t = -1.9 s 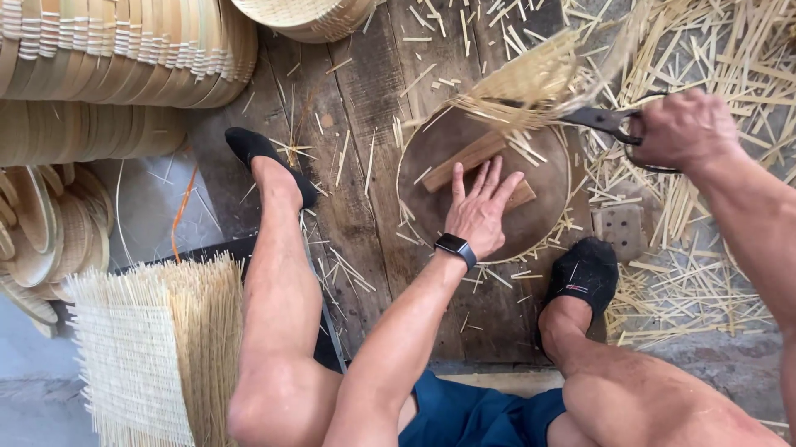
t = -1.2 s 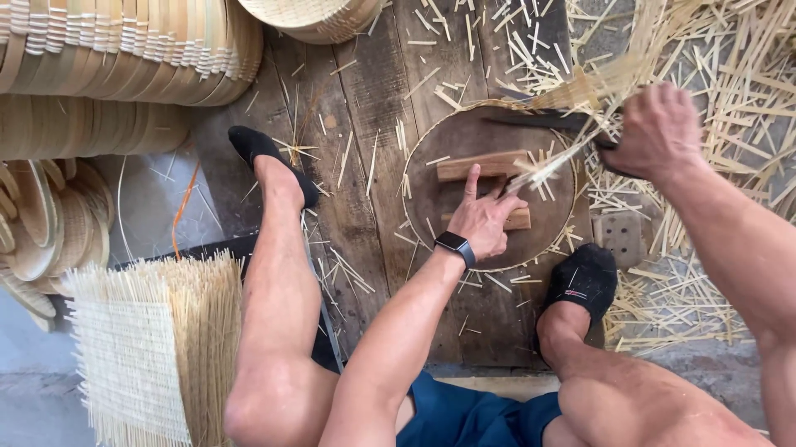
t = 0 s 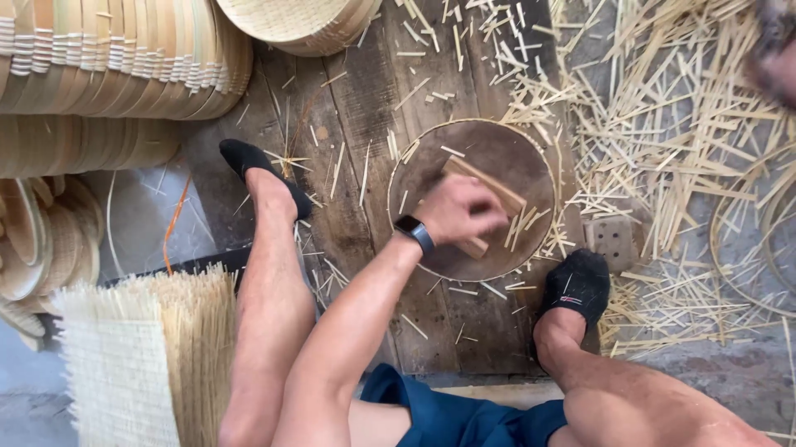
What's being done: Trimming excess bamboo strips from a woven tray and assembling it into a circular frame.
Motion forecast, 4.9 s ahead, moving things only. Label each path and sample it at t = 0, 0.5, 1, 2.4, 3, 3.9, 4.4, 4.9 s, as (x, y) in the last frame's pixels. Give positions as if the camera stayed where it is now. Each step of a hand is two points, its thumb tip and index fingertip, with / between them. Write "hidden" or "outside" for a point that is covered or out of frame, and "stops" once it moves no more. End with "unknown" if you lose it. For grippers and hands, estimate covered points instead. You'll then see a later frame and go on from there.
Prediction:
large black scissors: (774, 31) (645, 127) stops
round wooden mold with two handles: (473, 199) (473, 199) (473, 199) (483, 195) (454, 179) (540, 205) (549, 199) hidden
round woven bamboo tray: (473, 200) (476, 208) (474, 204) (484, 192) (455, 177) (461, 146) (411, 158) (503, 190)
left hand: (502, 233)/(496, 216) (518, 130)/(503, 131) (484, 101)/(485, 101) (445, 254)/(450, 252) (437, 252)/(423, 241) (409, 158)/(402, 113) (278, 131)/(307, 128) (409, 129)/(413, 129)
right hand: (710, 83)/(732, 90) (553, 194)/(556, 191) (570, 186)/(569, 182) (562, 228)/(557, 223) (531, 212)/(563, 178) (565, 209)/(558, 176) (578, 217)/(560, 209) (595, 219)/(608, 210)

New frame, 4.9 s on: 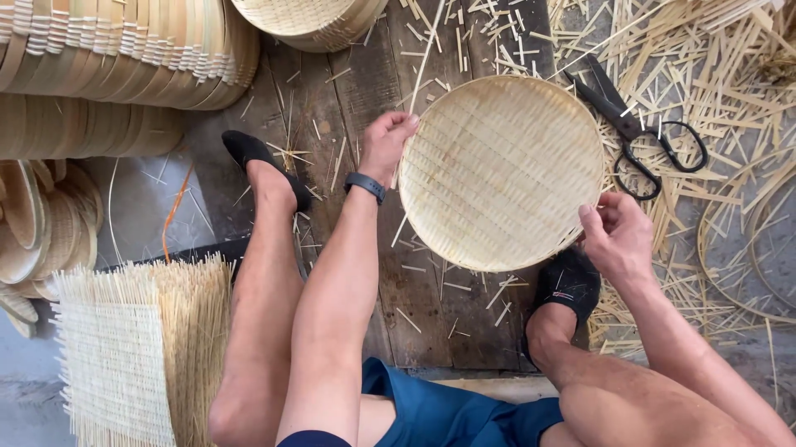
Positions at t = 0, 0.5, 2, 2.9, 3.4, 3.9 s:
large black scissors: (629, 127) (629, 127) (651, 145) (679, 133) (668, 123) (668, 123)
round woven bamboo tray: (501, 174) (512, 159) (496, 177) (497, 143) (516, 108) outside
left hand: (415, 116)/(419, 117) (428, 155)/(395, 135) (441, 104)/(442, 90) (408, 157)/(401, 146) (457, 200)/(469, 193) (320, 17)/outside
right hand: (586, 206)/(598, 200) (554, 234)/(558, 235) (647, 174)/(693, 168) (663, 176)/(719, 166) (647, 211)/(650, 208) (636, 225)/(642, 224)

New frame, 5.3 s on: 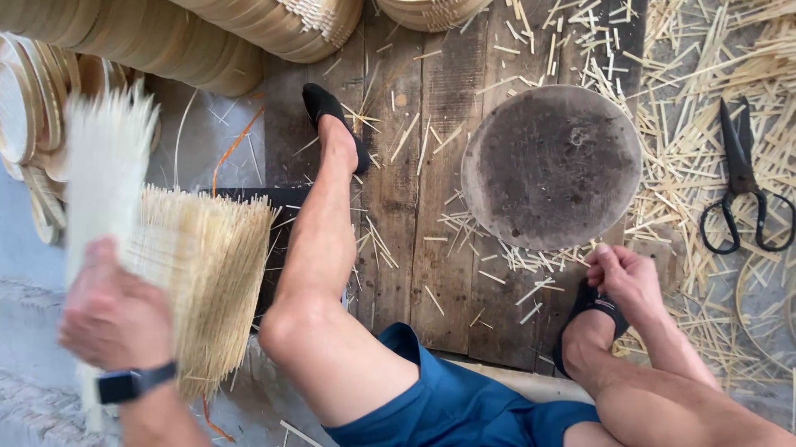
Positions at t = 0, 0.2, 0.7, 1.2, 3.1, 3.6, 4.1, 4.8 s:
square woven bamboo mat: (106, 236) (460, 142) (569, 168) (562, 160) (571, 166) stops
thin bamboo hoop: hidden hidden hidden hidden hidden outside outside (750, 246)
left hand: (112, 273)/(116, 245) (431, 266)/(454, 223) (477, 171)/(441, 144) (465, 168)/(445, 152) (525, 266)/(565, 202) (528, 263)/(568, 199) (639, 225)/(628, 180) (581, 179)/(603, 192)
right hand: (597, 251)/(587, 267) (684, 219)/(638, 226) (644, 200)/(649, 186) (639, 192)/(646, 184) outside outside unknown

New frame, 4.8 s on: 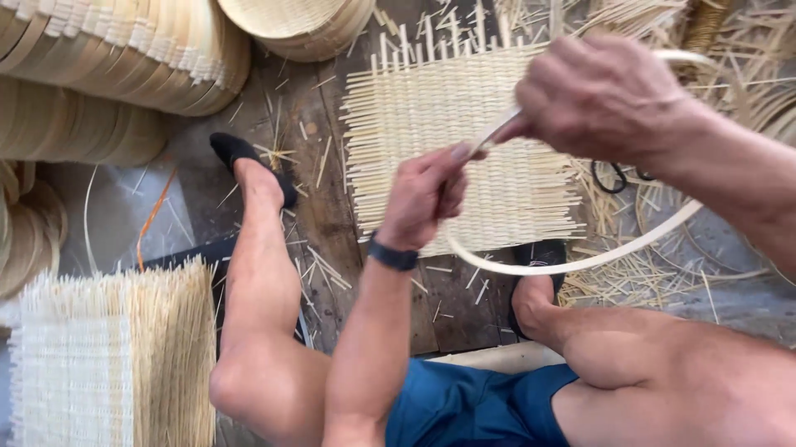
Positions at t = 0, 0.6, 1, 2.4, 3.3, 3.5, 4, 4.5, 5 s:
square woven bamboo mat: (460, 149) (460, 149) (460, 149) (460, 149) (460, 149) (460, 149) (460, 149) (460, 149) (469, 134)
thin bamboo hoop: (585, 161) (528, 226) (475, 92) (452, 135) (462, 153) (461, 150) (464, 152) (463, 149) (471, 154)
left hand: (451, 147)/(476, 154) (411, 110)/(425, 176) (304, 117)/(347, 115) (335, 94)/(344, 118) (381, 163)/(374, 159) (381, 161)/(378, 158) (383, 163)/(379, 164) (383, 162)/(377, 163) (451, 78)/(445, 59)
right hand: (507, 137)/(550, 101) (455, 148)/(478, 143) (474, 173)/(494, 149) (546, 76)/(523, 93) (539, 135)/(542, 124) (542, 131)/(543, 127) (538, 132)/(543, 132) (538, 135)/(545, 133) (431, 222)/(426, 184)

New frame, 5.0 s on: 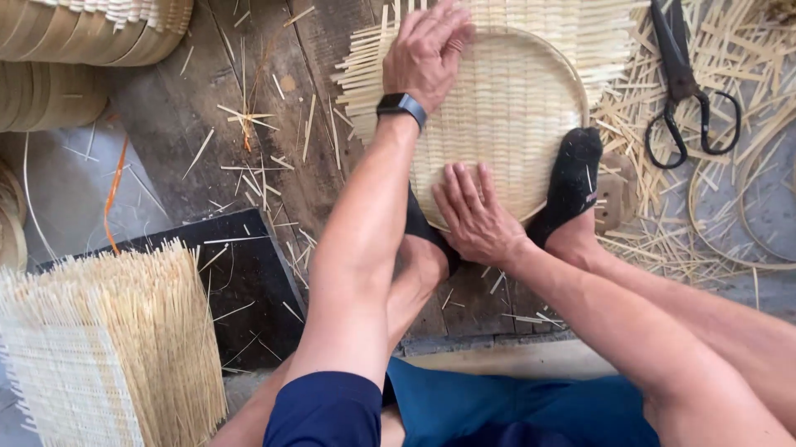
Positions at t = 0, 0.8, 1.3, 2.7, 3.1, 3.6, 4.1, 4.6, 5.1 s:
round wooden mold with two handles: hidden hidden hidden hidden hidden (483, 109) (495, 111) (480, 125) (491, 103)
square woven bamboo mat: (498, 118) (484, 127) (479, 126) (473, 144) (466, 109) (477, 108) (493, 119) (477, 134) (486, 113)
thin bamboo hoop: (495, 130) (484, 139) (479, 133) (473, 144) (466, 109) (477, 108) (490, 115) (477, 127) (486, 109)
left hand: (478, 35)/(471, 5) (480, 26)/(473, 22) (469, 3)/(446, 35) (377, 88)/(392, 116) (365, 116)/(358, 121) (357, 85)/(375, 81) (393, 104)/(410, 107) (383, 109)/(388, 115) (534, 77)/(447, 68)
right hand: (444, 223)/(440, 179) (497, 34)/(497, 34) (531, 27)/(547, 56) (434, 53)/(453, 28) (676, 199)/(705, 191) (587, 94)/(590, 118) (617, 82)/(598, 99) (566, 136)/(580, 131) (653, 124)/(701, 86)

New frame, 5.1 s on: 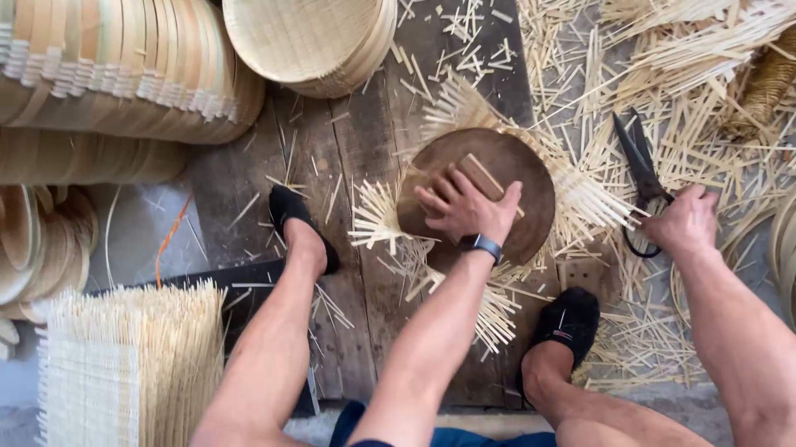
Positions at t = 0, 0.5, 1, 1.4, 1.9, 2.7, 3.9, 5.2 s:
large black scissors: (649, 190) (686, 191) (550, 188) (617, 247) (603, 190) (599, 181) (560, 170) (559, 177)
round wooden mold with two handles: (479, 199) (485, 195) (479, 199) (490, 197) (494, 205) (493, 219) (490, 227) (481, 230)
square woven bamboo mat: (479, 205) (479, 205) (478, 204) (487, 204) (488, 209) (484, 219) (481, 225) (476, 228)
thin bamboo hoop: (479, 201) (483, 197) (481, 199) (490, 198) (493, 206) (491, 218) (488, 226) (480, 229)
left hand: (515, 181)/(442, 169) (510, 223)/(442, 155) (511, 229)/(454, 158) (523, 213)/(450, 158) (525, 221)/(454, 162) (509, 247)/(477, 161) (520, 251)/(466, 179) (522, 250)/(475, 189)
right hand: (646, 221)/(691, 190) (653, 225)/(665, 240) (544, 190)/(559, 217) (605, 260)/(645, 273) (616, 217)/(663, 215) (626, 204)/(654, 186) (591, 189)/(617, 178) (582, 189)/(605, 159)

